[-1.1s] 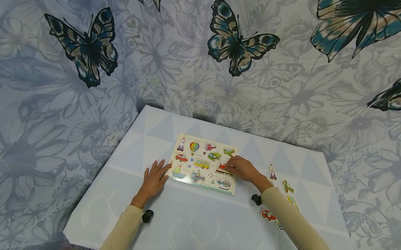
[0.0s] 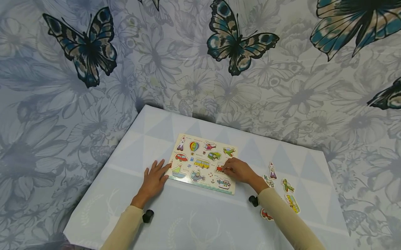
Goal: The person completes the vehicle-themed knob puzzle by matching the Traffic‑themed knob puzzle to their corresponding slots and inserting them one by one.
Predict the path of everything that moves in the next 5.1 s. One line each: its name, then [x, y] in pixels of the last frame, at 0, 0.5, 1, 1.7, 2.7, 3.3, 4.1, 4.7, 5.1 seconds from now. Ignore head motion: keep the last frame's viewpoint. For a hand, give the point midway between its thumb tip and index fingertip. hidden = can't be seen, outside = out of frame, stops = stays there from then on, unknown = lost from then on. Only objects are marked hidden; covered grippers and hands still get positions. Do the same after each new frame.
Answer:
white and purple rocket puzzle piece: [273, 171] [273, 171] [273, 171] [273, 171] hidden [273, 172] [272, 170] [262, 168] [253, 165]
right hand: [223, 173] [222, 172] [224, 171] [240, 169] [268, 172] [273, 172] [272, 170] [262, 167] [253, 165]

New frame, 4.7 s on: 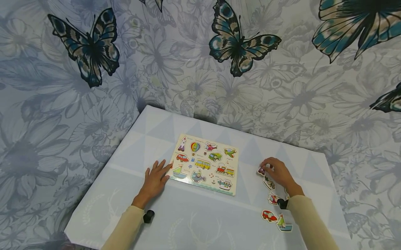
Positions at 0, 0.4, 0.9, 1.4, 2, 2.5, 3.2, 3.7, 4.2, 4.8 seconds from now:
white and purple rocket puzzle piece: [263, 169] [254, 166] [240, 162] [229, 157] [213, 152] [200, 150] [183, 146] stops
right hand: [263, 168] [254, 166] [239, 162] [228, 156] [211, 151] [198, 148] [181, 144] stops

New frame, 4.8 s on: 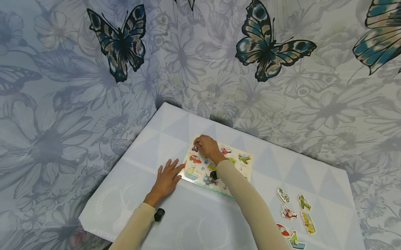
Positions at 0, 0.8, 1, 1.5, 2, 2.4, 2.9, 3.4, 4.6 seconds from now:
right hand: [194, 145] [200, 144] [204, 146] [218, 149] [242, 153] [260, 162] [275, 177] [285, 191] [284, 193]

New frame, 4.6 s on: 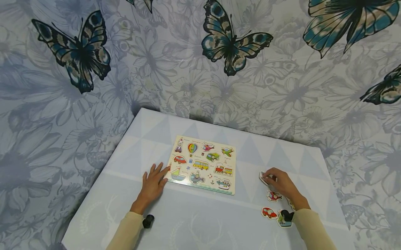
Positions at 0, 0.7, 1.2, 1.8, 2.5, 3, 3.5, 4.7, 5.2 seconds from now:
ship puzzle piece: [265, 178] [255, 176] [245, 176] [233, 178] [224, 183] stops
right hand: [265, 180] [254, 177] [244, 178] [232, 181] [223, 185] stops

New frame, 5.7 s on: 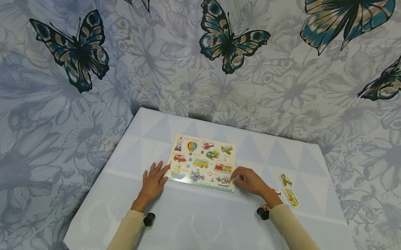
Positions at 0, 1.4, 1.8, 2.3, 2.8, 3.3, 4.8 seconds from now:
red helicopter puzzle piece: [276, 192] [276, 192] [274, 192] [274, 192] [274, 192] [269, 188] [236, 163]
right hand: [233, 181] [267, 189] [272, 194] [274, 196] [274, 196] [269, 191] [235, 165]

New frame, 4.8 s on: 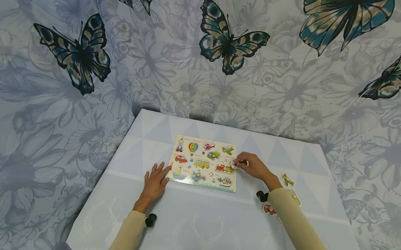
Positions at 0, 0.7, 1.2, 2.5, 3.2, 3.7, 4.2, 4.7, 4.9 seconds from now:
red helicopter puzzle piece: [236, 164] [223, 153] [210, 146] stops
right hand: [236, 165] [221, 154] [209, 147] [206, 147] [210, 147] [222, 148] [235, 152] [246, 155] [251, 157]

